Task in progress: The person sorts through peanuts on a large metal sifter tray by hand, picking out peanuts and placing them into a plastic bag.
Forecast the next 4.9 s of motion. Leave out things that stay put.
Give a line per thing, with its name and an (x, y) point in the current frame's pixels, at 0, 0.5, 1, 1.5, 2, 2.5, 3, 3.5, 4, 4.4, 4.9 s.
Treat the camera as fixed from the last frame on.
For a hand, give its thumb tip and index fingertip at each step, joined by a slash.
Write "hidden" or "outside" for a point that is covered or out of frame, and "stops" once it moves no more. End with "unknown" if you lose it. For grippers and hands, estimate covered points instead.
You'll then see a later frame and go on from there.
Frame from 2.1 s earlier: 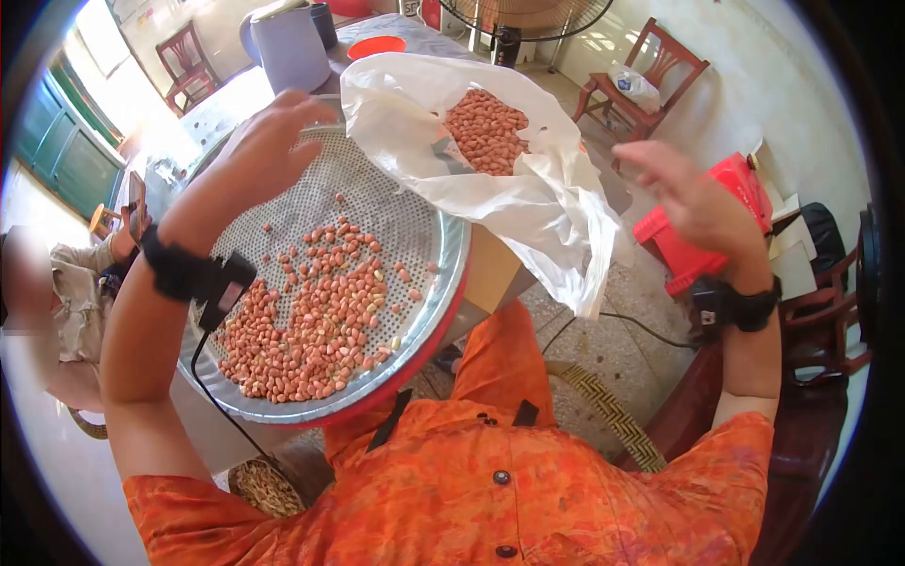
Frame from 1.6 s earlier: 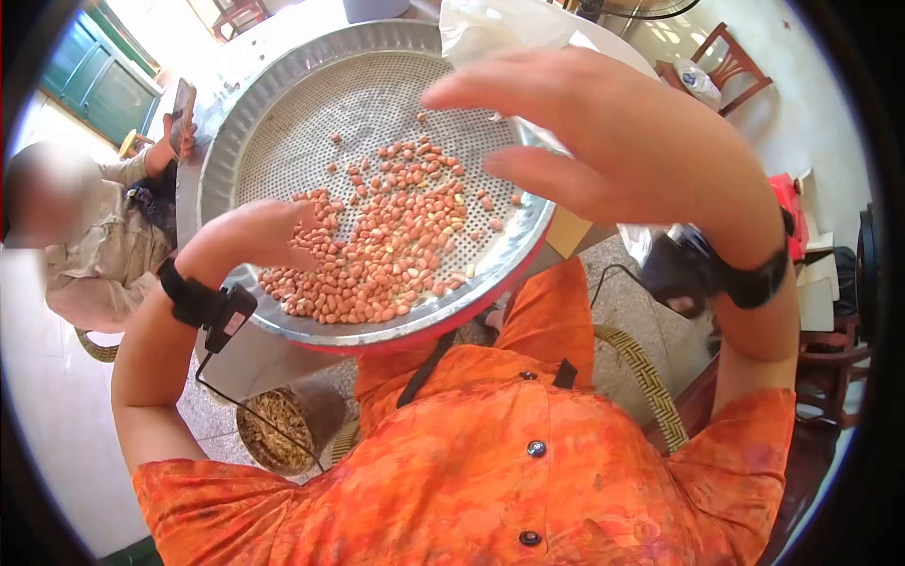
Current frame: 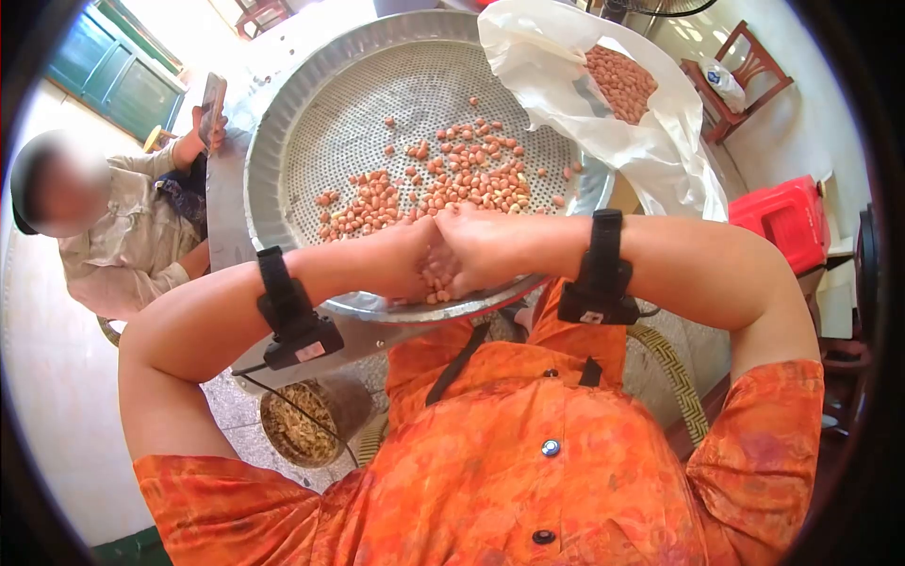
handful of peanuts: (438, 276) (456, 150) (472, 109) (477, 105) (481, 111) (492, 97) (474, 124) (486, 98) (472, 116) stops
left hand: (427, 285)/(438, 244) (449, 151)/(466, 141) (417, 110)/(422, 111) (417, 103)/(422, 103) (467, 106)/(465, 98) (459, 129)/(448, 112) (430, 100)/(429, 96) (393, 113)/(380, 100) (407, 115)/(398, 97) (415, 135)/(415, 131) (370, 129)/(359, 121)
right hand: (460, 282)/(451, 230) (455, 149)/(446, 145) (477, 103)/(461, 96) (487, 63)/(464, 83) (472, 66)/(456, 87) (483, 71)/(473, 78) (459, 83)/(451, 109) (469, 71)/(461, 85) (461, 81)/(449, 106) (463, 80)/(455, 99) (458, 84)/(450, 99)

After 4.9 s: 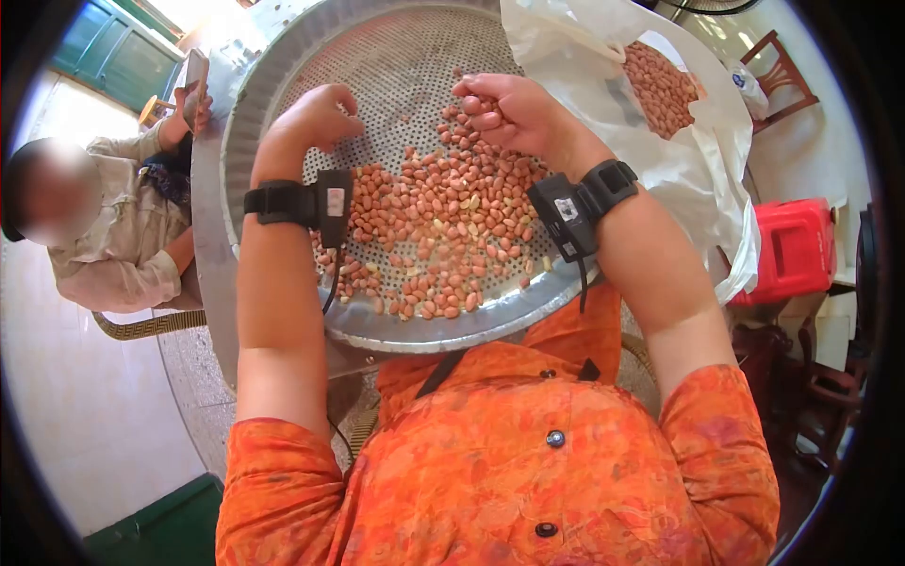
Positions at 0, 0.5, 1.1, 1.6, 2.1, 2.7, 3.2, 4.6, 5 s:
handful of peanuts: (485, 106) (520, 75) (530, 72) (486, 106) (513, 80) (671, 92) hidden hidden hidden
handful of peanuts: hidden hidden hidden hidden hidden hidden hidden (546, 138) (586, 142)
left hand: (361, 120)/(350, 108) (495, 142)/(493, 128) (480, 159)/(476, 135) (466, 86)/(462, 75) (504, 190)/(492, 164) (491, 181)/(491, 174) (486, 181)/(489, 175) (482, 121)/(512, 91) (453, 77)/(456, 56)
right hand: (468, 73)/(457, 90) (511, 38)/(497, 47) (519, 34)/(507, 50) (481, 57)/(467, 87) (501, 37)/(488, 51) (657, 51)/(650, 66) (567, 178)/(559, 173) (576, 99)/(535, 109) (578, 103)/(561, 103)

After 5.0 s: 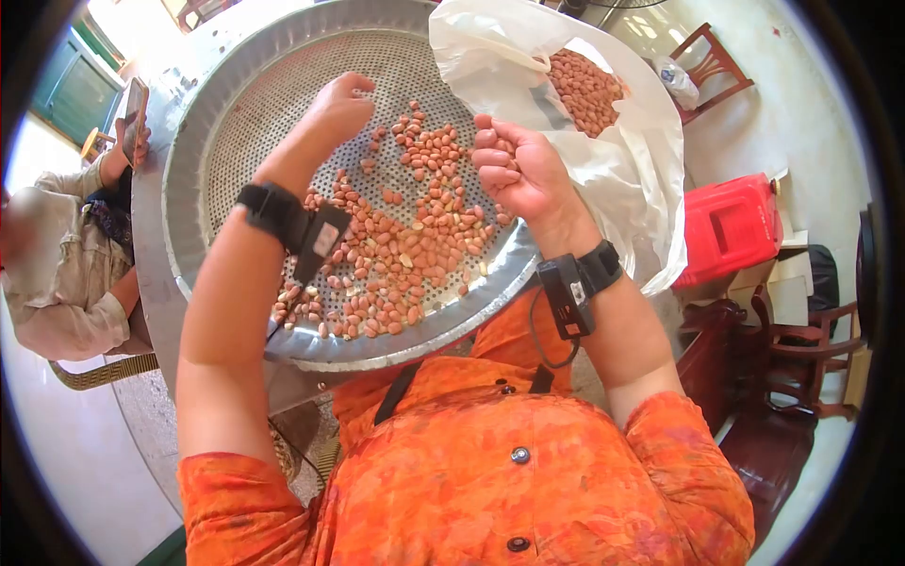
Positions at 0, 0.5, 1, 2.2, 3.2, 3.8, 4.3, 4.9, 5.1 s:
handful of peanuts: (505, 153) (507, 152) (498, 170) (490, 179) (490, 177) (488, 166) (529, 122) (569, 80) hidden
left hand: (373, 101)/(377, 79) (467, 228)/(458, 203) (475, 136)/(469, 132) (353, 221)/(345, 193) (307, 267)/(280, 247) (413, 225)/(414, 229) (453, 169)/(453, 146) (375, 148)/(373, 144) (374, 154)/(372, 148)
right hand: (495, 115)/(477, 118) (494, 120)/(485, 131) (498, 120)/(475, 142) (469, 161)/(456, 158) (473, 141)/(463, 155) (495, 125)/(470, 140) (447, 174)/(453, 182) (562, 72)/(570, 75) (537, 69)/(539, 63)

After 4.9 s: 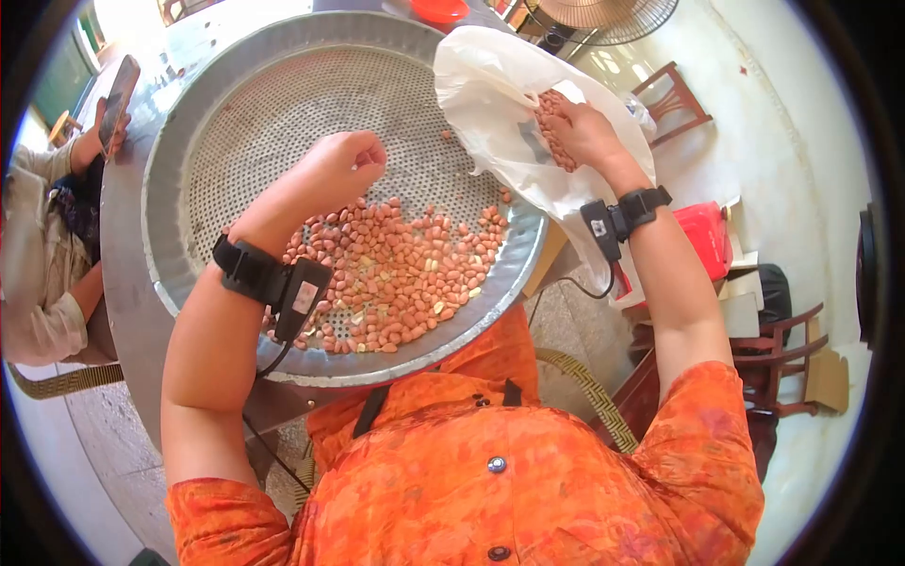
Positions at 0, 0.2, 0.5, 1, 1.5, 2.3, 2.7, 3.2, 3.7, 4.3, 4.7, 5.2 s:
handful of peanuts: hidden hidden hidden hidden hidden (433, 224) (441, 215) (452, 204) (463, 202) (488, 196) (450, 209) (469, 190)
left hand: (379, 166)/(375, 161) (376, 172)/(372, 166) (381, 188)/(376, 174) (382, 227)/(387, 223) (348, 191)/(353, 187) (428, 178)/(432, 163) (396, 194)/(386, 179) (420, 176)/(422, 172) (387, 166)/(385, 160) (431, 230)/(430, 215) (435, 170)/(433, 152) (403, 248)/(403, 239)
right hand: (550, 111)/(555, 114) (531, 107)/(532, 102) (486, 167)/(484, 164) (449, 148)/(447, 141) (491, 211)/(490, 191) (439, 180)/(419, 199) (465, 167)/(450, 175) (459, 158)/(434, 182) (460, 167)/(442, 170) (490, 160)/(477, 159) (451, 164)/(428, 188) (491, 157)/(455, 156)

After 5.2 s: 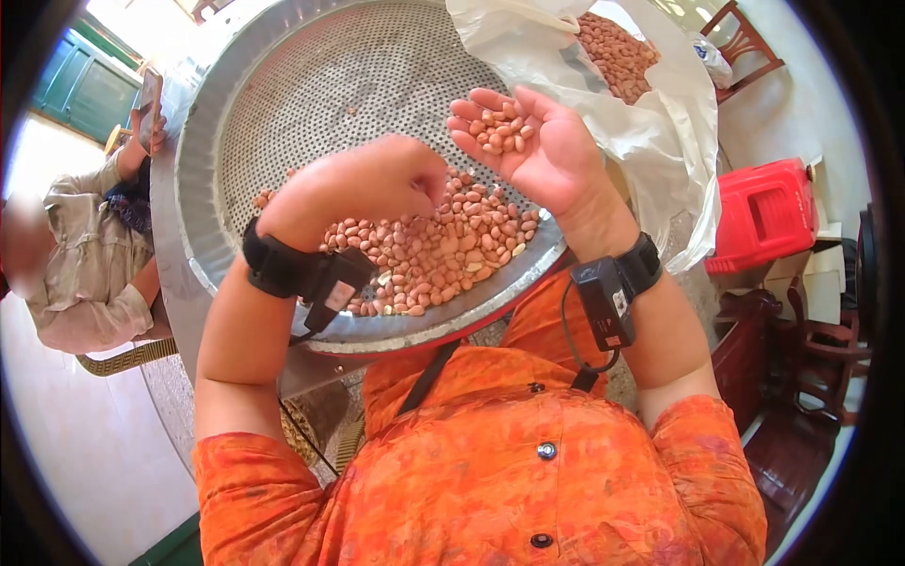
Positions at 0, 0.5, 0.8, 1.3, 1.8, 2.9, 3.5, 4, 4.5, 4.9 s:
handful of peanuts: (501, 129) (477, 169) hidden hidden hidden hidden hidden hidden hidden hidden
handful of peanuts: hidden hidden hidden hidden hidden hidden (502, 140) (504, 143) (503, 139) (490, 167)
left hand: (426, 202)/(427, 191) (397, 98)/(399, 90) (401, 146)/(400, 139) (453, 236)/(460, 225) (354, 146)/(361, 137) (363, 148)/(343, 142) (420, 157)/(424, 159) (434, 165)/(453, 154) (407, 154)/(405, 150) (370, 130)/(368, 128)
right hand: (521, 87)/(476, 91) (457, 129)/(443, 141) (445, 139)/(452, 151) (556, 42)/(558, 44) (600, 51)/(585, 36) (459, 171)/(445, 164) (509, 122)/(487, 113) (518, 112)/(493, 105) (517, 123)/(492, 107) (488, 150)/(462, 142)

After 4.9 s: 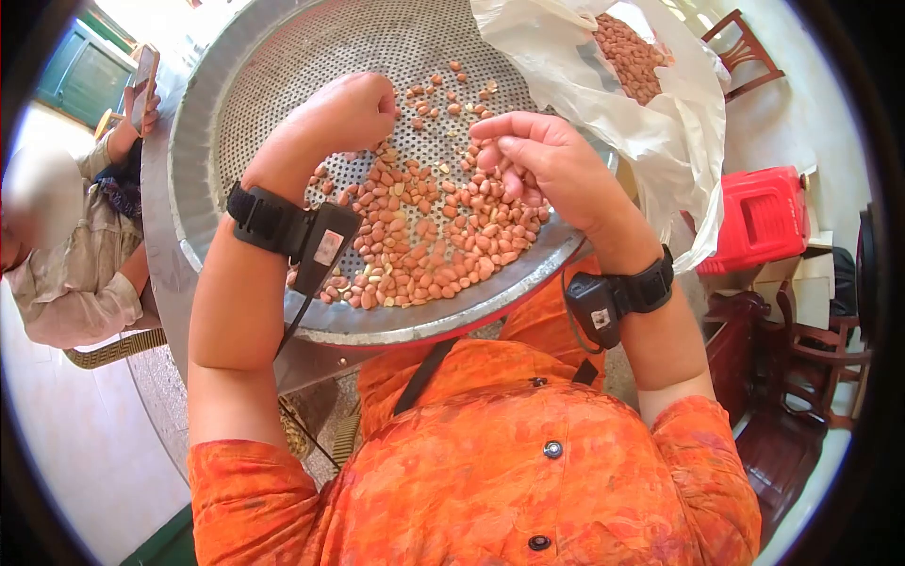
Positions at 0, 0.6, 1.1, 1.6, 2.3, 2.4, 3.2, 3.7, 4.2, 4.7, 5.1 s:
handful of peanuts: (509, 158) (519, 157) (526, 153) (534, 149) (531, 152) (531, 151) (531, 139) (549, 133) (525, 158) (521, 168) (529, 156)
left hand: (383, 114)/(380, 112) (454, 104)/(455, 95) (371, 109)/(365, 98) (378, 123)/(383, 119) (366, 122)/(370, 114) (364, 120)/(369, 112) (374, 109)/(369, 105) (437, 157)/(438, 155) (447, 121)/(439, 118) (489, 129)/(485, 126) (480, 178)/(492, 151)
right hand: (508, 141)/(481, 131) (522, 108)/(497, 113) (524, 124)/(501, 129) (526, 117)/(505, 118) (522, 123)/(504, 114) (522, 124)/(504, 115) (536, 125)/(514, 105) (551, 107)/(531, 96) (518, 123)/(499, 119) (500, 132)/(494, 133) (525, 117)/(514, 114)

